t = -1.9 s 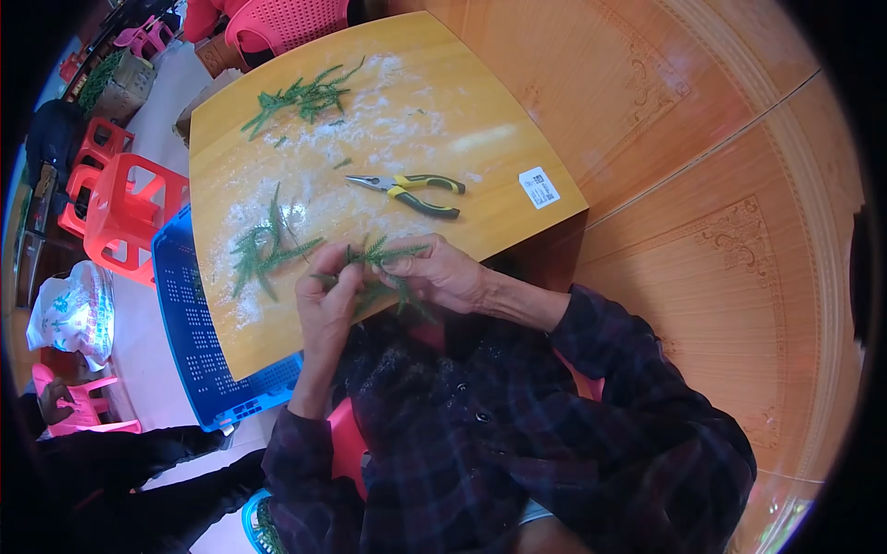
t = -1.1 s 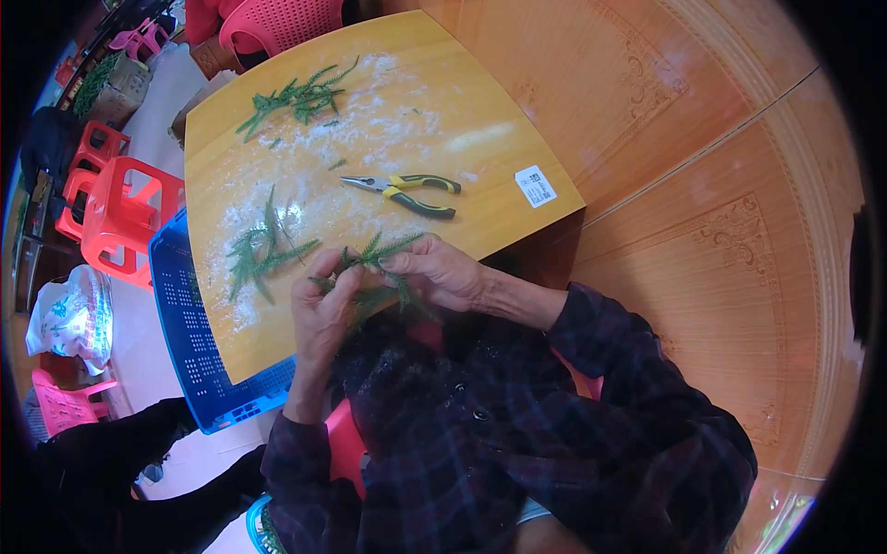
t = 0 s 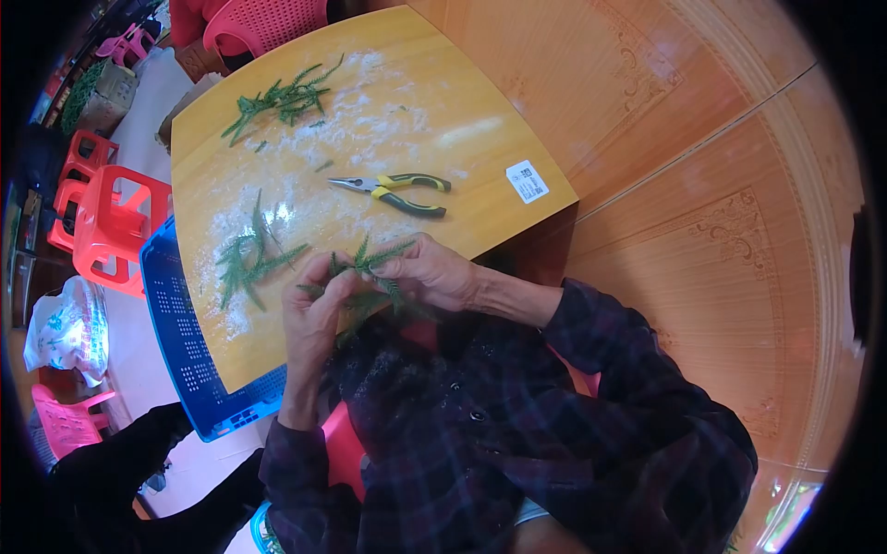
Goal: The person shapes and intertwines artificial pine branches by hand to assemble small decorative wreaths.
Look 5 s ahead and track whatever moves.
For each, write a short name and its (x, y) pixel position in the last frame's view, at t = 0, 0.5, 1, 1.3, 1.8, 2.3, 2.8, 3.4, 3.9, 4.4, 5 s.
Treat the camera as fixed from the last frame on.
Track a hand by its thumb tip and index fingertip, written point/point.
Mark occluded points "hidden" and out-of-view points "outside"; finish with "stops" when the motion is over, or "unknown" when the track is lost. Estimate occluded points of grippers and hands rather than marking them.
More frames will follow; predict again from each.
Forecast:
small green artificial pine wreath: (363, 278) (360, 276) (360, 269) (362, 267) (357, 268) (364, 273) (359, 275) (370, 242) (379, 237) stops
left hand: (351, 276)/(352, 263) (351, 270)/(352, 257) (340, 270)/(343, 255) (327, 264)/(334, 248) unknown
right hand: (374, 261)/(367, 274) (377, 259)/(368, 268) (380, 252)/(364, 257) (380, 249)/(365, 257) (381, 256)/(368, 257) (379, 256)/(373, 269) (378, 262)/(366, 270) (399, 235)/(377, 237) (396, 236)/(379, 231) (396, 228)/(379, 225) (401, 227)/(373, 215)

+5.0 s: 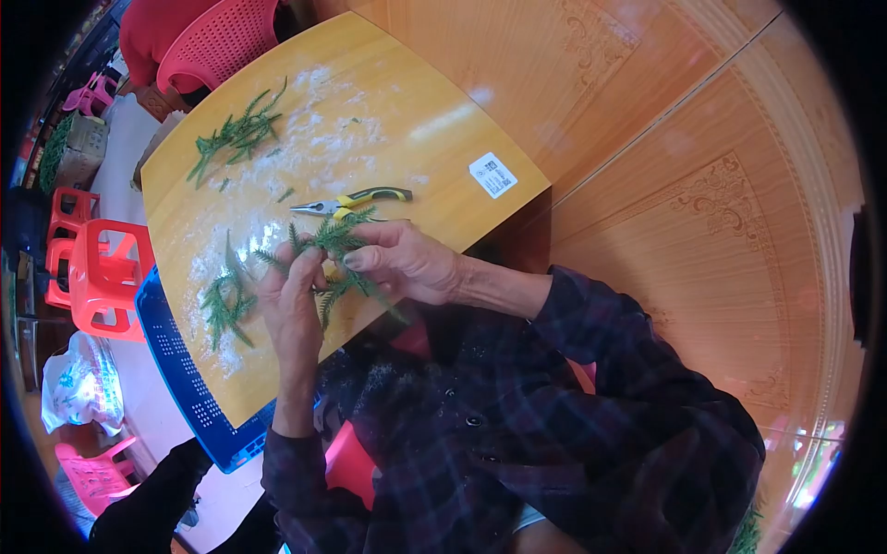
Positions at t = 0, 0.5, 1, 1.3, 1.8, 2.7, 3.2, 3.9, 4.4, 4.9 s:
right hand: (354, 255)/(327, 246) (357, 252)/(336, 260) (354, 259)/(335, 264) (353, 255)/(334, 266) (355, 260)/(338, 263) (354, 253)/(337, 256) (356, 252)/(341, 265) (357, 238)/(330, 243) (356, 250)/(338, 251) (358, 239)/(338, 244)

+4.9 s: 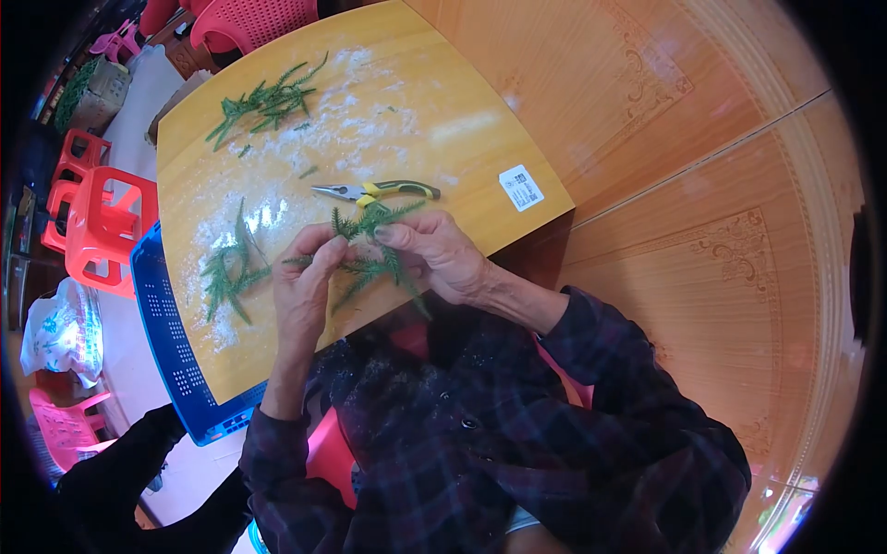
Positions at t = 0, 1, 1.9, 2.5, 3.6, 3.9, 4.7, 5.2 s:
small green artificial pine wreath: (366, 247) (367, 253) (370, 253) (371, 258) (370, 254) (379, 253) (388, 236) (382, 242)
left hand: (338, 242)/(347, 234) (341, 241)/(346, 226) (355, 247)/(362, 233) (361, 249)/(368, 240) (353, 255)/(358, 234) (360, 250)/(363, 238) (350, 239)/(341, 207) (361, 244)/(360, 222)
right hand: (388, 231)/(365, 233) (383, 246)/(368, 245) (385, 251)/(381, 225) (385, 250)/(372, 228) (388, 242)/(377, 246) (396, 225)/(377, 240) (400, 213)/(390, 222) (398, 220)/(387, 228)

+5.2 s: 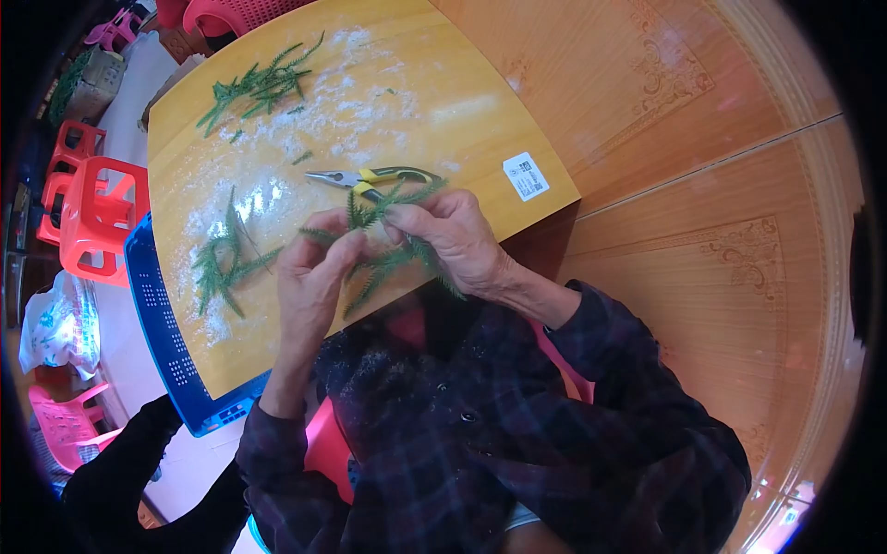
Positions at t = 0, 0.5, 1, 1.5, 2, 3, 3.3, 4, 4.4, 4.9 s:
small green artificial pine wreath: (378, 235) (371, 238) (374, 243) (377, 221) (360, 213) (339, 202) (335, 197) (314, 212) (318, 256) (323, 267)
left hand: (356, 237)/(355, 214) (340, 230)/(340, 213) (340, 230)/(337, 209) (351, 254)/(346, 238) (360, 240)/(359, 218) (327, 235)/(337, 215) (319, 229)/(332, 210) (280, 230)/(301, 215) (274, 275)/(301, 259) (302, 280)/(315, 262)
right hand: (396, 212)/(384, 220) (378, 240)/(361, 234) (389, 215)/(377, 225) (399, 204)/(382, 199) (386, 231)/(369, 217) (399, 206)/(381, 201) (401, 210)/(382, 203) (409, 193)/(392, 186) (356, 232)/(349, 172) (326, 254)/(321, 241)

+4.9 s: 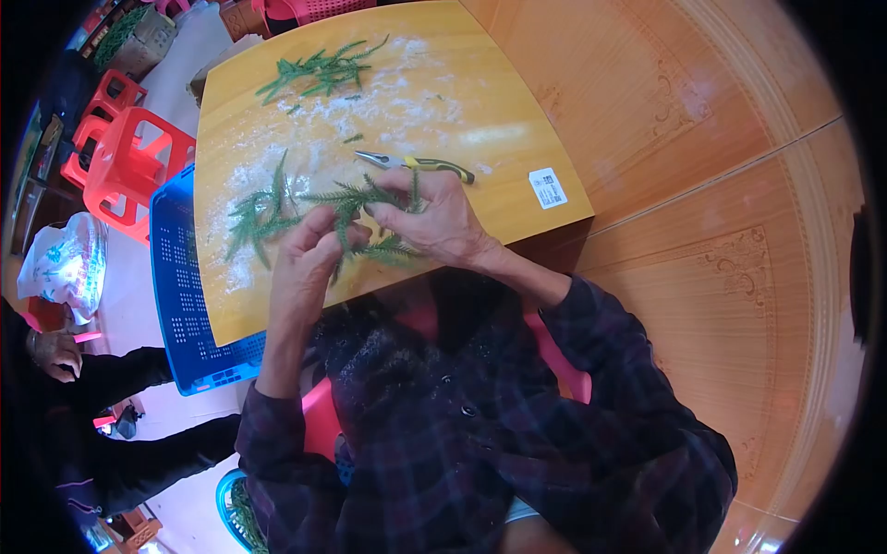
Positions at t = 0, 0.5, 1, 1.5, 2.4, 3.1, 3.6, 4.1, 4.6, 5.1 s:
small green artificial pine wreath: (367, 222) (367, 224) (370, 214) (347, 220) (341, 240) (375, 205) (353, 227) (335, 198) (361, 193) (351, 214)
left hand: (345, 229)/(358, 219) (340, 225)/(355, 218) (339, 218)/(359, 215) (315, 212)/(338, 219) (316, 236)/(334, 223) (273, 212)/(289, 201) (335, 228)/(349, 217) (315, 219)/(322, 206) (301, 216)/(297, 196) (361, 251)/(356, 238)
right hand: (375, 207)/(371, 197) (366, 209)/(365, 212) (370, 195)/(364, 192) (366, 215)/(354, 205) (378, 245)/(370, 229) (389, 227)/(396, 214) (381, 251)/(382, 236) (392, 204)/(395, 231) (383, 202)/(400, 219) (377, 206)/(375, 218)

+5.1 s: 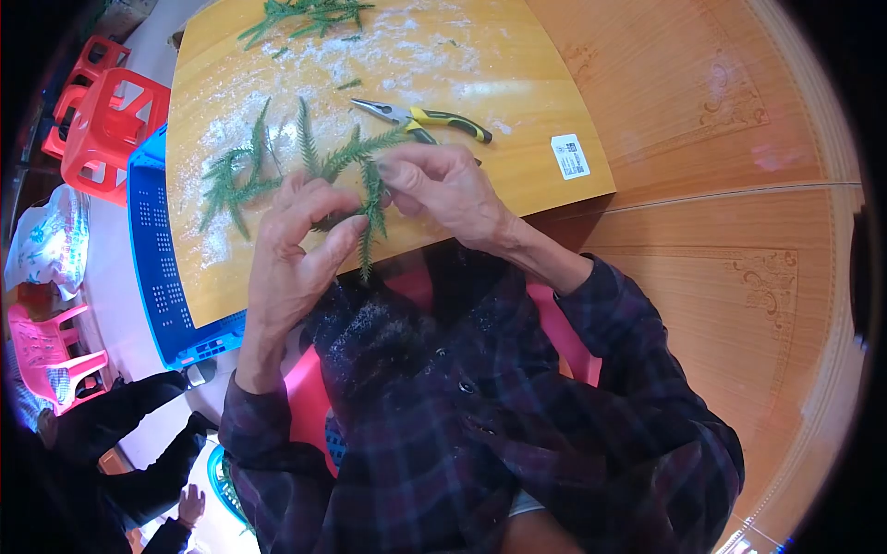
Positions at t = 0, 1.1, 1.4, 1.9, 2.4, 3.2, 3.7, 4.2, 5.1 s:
small green artificial pine wreath: (346, 180) (370, 193) (366, 187) (357, 223) (348, 216) (341, 221) (313, 185) (133, 263) hidden
left hand: (357, 228)/(352, 210) (367, 237)/(370, 230) (333, 212)/(327, 181) (337, 216)/(330, 199) (328, 215)/(320, 201) (317, 213)/(313, 200) (291, 190)/(289, 174) (137, 276)/(142, 258) (229, 516)/(226, 521)
right hand: (380, 171)/(376, 185) (388, 172)/(387, 184) (392, 162)/(388, 179) (369, 219)/(368, 222) (362, 221)/(360, 232) (359, 229)/(354, 237) (378, 183)/(367, 174) (383, 188)/(368, 182) (380, 187)/(366, 184)

